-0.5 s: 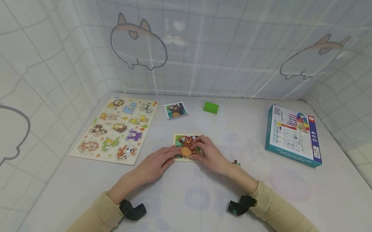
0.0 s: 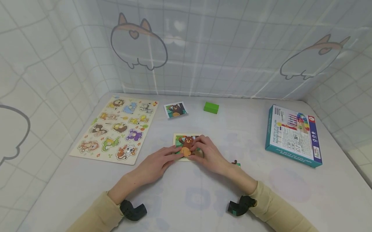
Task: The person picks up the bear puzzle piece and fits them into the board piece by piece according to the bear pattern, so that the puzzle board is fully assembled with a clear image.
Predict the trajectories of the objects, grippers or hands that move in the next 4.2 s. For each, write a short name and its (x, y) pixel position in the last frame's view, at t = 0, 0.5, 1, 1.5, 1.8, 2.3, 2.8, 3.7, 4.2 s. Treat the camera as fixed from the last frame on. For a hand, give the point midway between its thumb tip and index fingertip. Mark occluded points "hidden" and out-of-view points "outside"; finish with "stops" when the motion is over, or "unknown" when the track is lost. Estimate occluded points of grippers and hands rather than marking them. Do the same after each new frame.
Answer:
green and brown corner puzzle piece: (236, 164) (236, 164) (236, 164) (236, 164) (236, 164) (236, 164) (236, 164) (217, 152) (200, 152)
left hand: (174, 160) (173, 161) (177, 160) (178, 161) (181, 162) (182, 162) stops
right hand: (185, 157) (185, 157) (185, 156) (188, 156) (214, 154) (235, 164) (234, 167) (215, 155) (198, 153)

